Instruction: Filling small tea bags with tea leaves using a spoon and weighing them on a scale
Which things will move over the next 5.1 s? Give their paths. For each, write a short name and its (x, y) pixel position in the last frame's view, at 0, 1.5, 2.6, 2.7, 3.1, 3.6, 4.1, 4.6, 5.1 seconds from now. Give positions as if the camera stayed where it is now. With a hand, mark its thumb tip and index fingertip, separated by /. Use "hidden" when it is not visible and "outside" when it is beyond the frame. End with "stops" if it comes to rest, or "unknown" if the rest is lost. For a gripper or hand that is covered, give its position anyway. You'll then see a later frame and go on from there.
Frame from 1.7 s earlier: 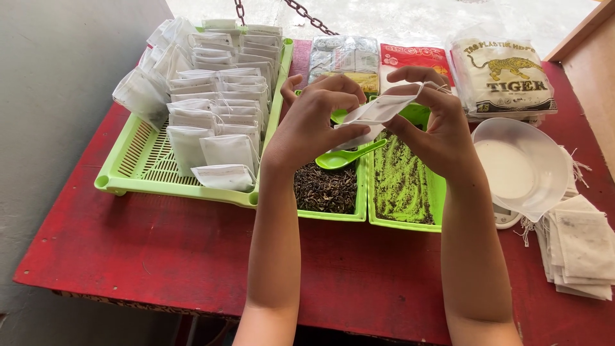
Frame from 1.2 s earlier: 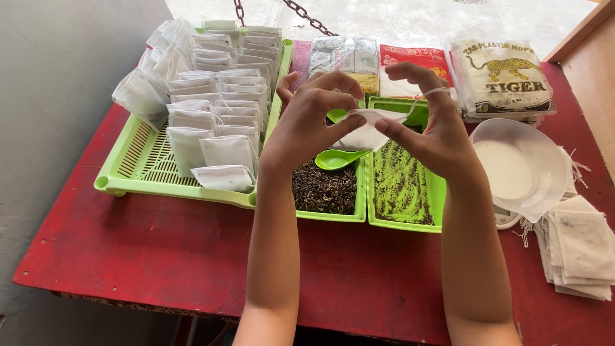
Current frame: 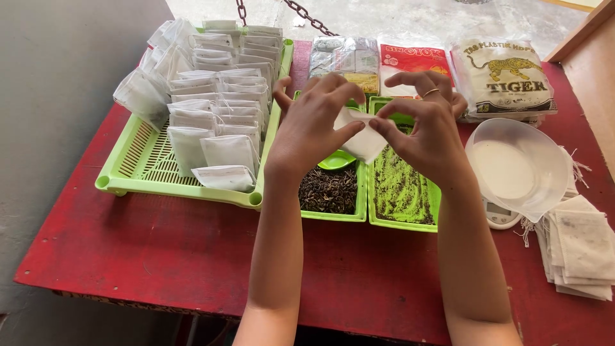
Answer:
white drawstring tea bag: (361, 135) (358, 129) (353, 135) (358, 137) (356, 124) (343, 118) (343, 118) (345, 118) (338, 121)
green plastic spoon: (340, 160) (340, 160) (340, 160) (340, 160) (340, 160) (340, 160) (335, 142) (340, 156) (350, 150)
left hand: (365, 125)/(362, 102) (371, 142)/(356, 109) (378, 155)/(362, 112) (386, 163)/(371, 117) (347, 140)/(348, 132) (327, 132)/(332, 117) (327, 130)/(333, 117) (326, 129)/(333, 118) (320, 135)/(323, 126)
right hand: (368, 125)/(377, 125) (372, 118)/(374, 112) (376, 117)/(374, 114) (376, 119)/(374, 118) (383, 117)/(385, 116) (367, 149)/(379, 144) (374, 137)/(374, 132) (362, 145)/(371, 138) (383, 120)/(384, 125)

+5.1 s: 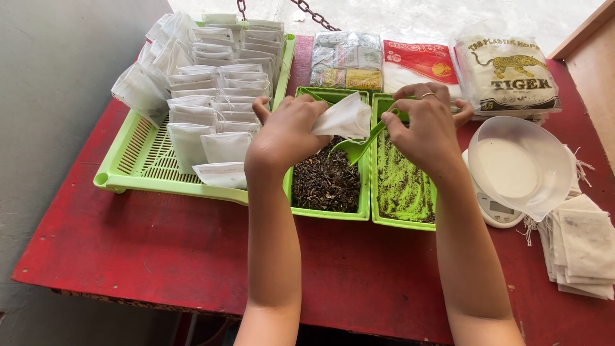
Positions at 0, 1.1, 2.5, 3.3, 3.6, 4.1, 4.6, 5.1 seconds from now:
white drawstring tea bag: (342, 118) (345, 113) (369, 96) (386, 102) (379, 92) (378, 70) (388, 88) (390, 104)
green plastic spoon: (357, 149) (384, 87) (352, 159) stops
left hand: (324, 133)/(327, 124) (343, 137)/(326, 137) (372, 131)/(355, 119) (387, 154)/(374, 109) (372, 131)/(366, 125) (368, 122)/(357, 113) (374, 126)/(360, 120) (376, 131)/(367, 114)
right hand: (387, 118)/(389, 123) (433, 90)/(430, 88) (379, 107)/(385, 106) (417, 91)/(422, 94) (413, 86)/(413, 82) (370, 119)/(375, 105) (367, 132)/(366, 121) (375, 132)/(372, 115)

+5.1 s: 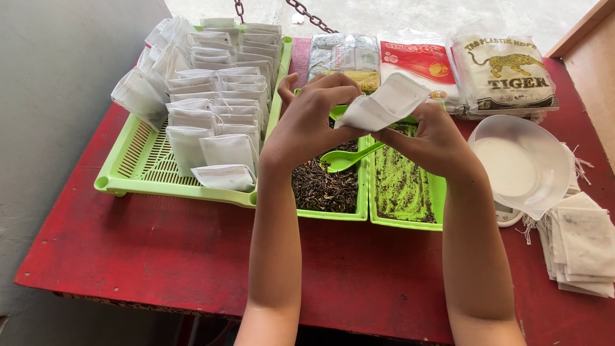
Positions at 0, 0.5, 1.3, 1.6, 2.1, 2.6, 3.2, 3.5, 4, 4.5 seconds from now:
white drawstring tea bag: (383, 104) (381, 90) (386, 108) (384, 100) (378, 106) (371, 109) (362, 102) (362, 102) (362, 97) (368, 98)
left hand: (370, 130)/(361, 114) (368, 134)/(359, 125) (375, 134)/(372, 123) (380, 120)/(369, 123) (381, 148)/(374, 129) (387, 147)/(374, 120) (366, 121)/(361, 104) (366, 115)/(363, 103) (369, 115)/(353, 115) (371, 117)/(363, 110)
right hand: (369, 132)/(366, 115) (372, 134)/(374, 117) (377, 119)/(380, 102) (381, 111)/(386, 104) (379, 122)/(386, 107) (378, 118)/(387, 105) (372, 120)/(384, 120) (371, 123)/(381, 121) (383, 117)/(389, 109) (390, 110)/(396, 103)

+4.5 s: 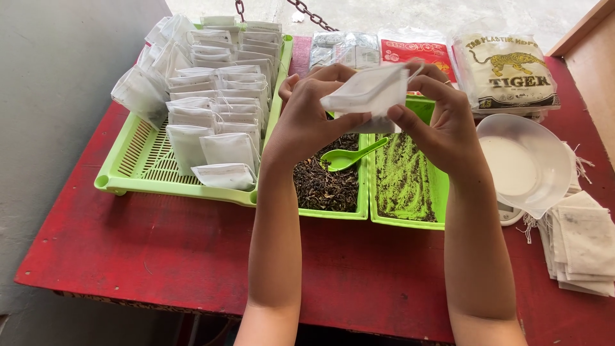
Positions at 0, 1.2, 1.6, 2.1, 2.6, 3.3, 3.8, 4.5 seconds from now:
white drawstring tea bag: (369, 97) (365, 121) (354, 128) (357, 127) (351, 125) (356, 135) (354, 128) (329, 117)
left hand: (372, 116)/(364, 109) (360, 109)/(355, 102) (356, 107)/(354, 109) (356, 105)/(352, 98) (348, 103)/(352, 100) (363, 115)/(346, 116) (363, 148)/(361, 133) (318, 128)/(323, 127)
right hand: (391, 110)/(398, 102) (406, 91)/(423, 60) (369, 118)/(372, 114) (362, 121)/(376, 113) (371, 116)/(369, 112) (367, 117)/(374, 115) (376, 117)/(378, 114) (364, 139)/(365, 128)

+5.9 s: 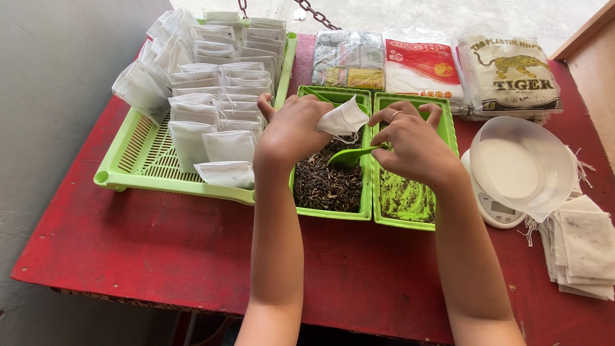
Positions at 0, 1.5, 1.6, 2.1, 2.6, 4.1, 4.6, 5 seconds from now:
white drawstring tea bag: (340, 119) (336, 128) (338, 126) (335, 124) (329, 120) (364, 118) (370, 98) (373, 92)
green plastic spoon: (352, 156) (378, 108) (378, 106) (374, 99) (384, 105) (350, 158) stops
left hand: (324, 131)/(332, 128) (308, 149)/(311, 153) (319, 144)/(317, 150) (332, 139)/(319, 146) (327, 133)/(313, 147) (354, 139)/(356, 132) (362, 126)/(357, 122) (365, 135)/(356, 130)
right hand: (376, 152)/(374, 158) (423, 106)/(425, 117) (423, 105)/(424, 115) (417, 100)/(423, 108) (432, 99)/(431, 108) (397, 99)/(401, 100) (369, 129)/(375, 113) (364, 127)/(365, 115)

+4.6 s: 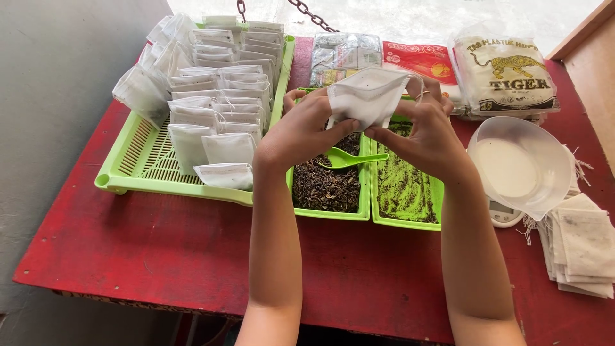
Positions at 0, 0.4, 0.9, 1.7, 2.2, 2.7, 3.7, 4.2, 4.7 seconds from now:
white drawstring tea bag: (365, 99) (367, 93) (361, 103) (368, 97) (358, 105) (351, 115) (521, 127) (533, 148) (531, 141)
left hand: (357, 127)/(353, 123) (360, 135)/(351, 131) (352, 141)/(342, 135) (367, 129)/(354, 117) (350, 140)/(342, 135) (337, 119)/(329, 121) (493, 108)/(492, 118) (511, 129)/(507, 130) (499, 127)/(497, 127)
right hand: (364, 130)/(371, 114) (359, 128)/(360, 116) (368, 123)/(364, 110) (361, 119)/(365, 108) (355, 121)/(361, 111) (363, 114)/(367, 109) (536, 130)/(553, 129) (560, 153)/(563, 155) (576, 159)/(579, 150)

